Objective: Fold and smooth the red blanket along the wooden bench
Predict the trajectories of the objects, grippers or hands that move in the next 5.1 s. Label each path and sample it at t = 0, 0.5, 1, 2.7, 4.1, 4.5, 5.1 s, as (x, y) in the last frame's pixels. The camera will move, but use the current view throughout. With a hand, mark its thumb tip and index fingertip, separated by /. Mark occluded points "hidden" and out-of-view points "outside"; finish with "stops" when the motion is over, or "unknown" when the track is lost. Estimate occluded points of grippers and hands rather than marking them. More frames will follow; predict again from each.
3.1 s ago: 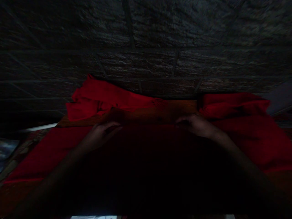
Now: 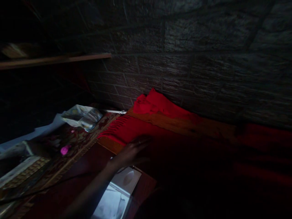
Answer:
long red fringed blanket: (182, 155) (180, 152) (174, 152) (172, 148) (171, 145) (168, 145) (165, 145)
left hand: (149, 159)/(154, 142) (131, 136)/(132, 129) (138, 123)/(138, 119) (131, 117)/(127, 118) (131, 115)/(129, 116) (128, 117)/(128, 117) (125, 132)/(127, 131)

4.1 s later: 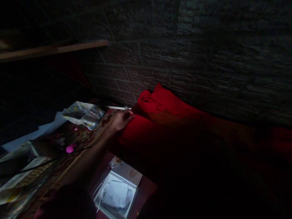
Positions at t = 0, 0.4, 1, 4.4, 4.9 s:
long red fringed blanket: (180, 149) (178, 150) (175, 153) (174, 148) (174, 150)
left hand: (135, 116)/(133, 116) (133, 119)/(132, 119) (130, 137)/(132, 136) (132, 121)/(133, 117) (128, 114)/(128, 109)

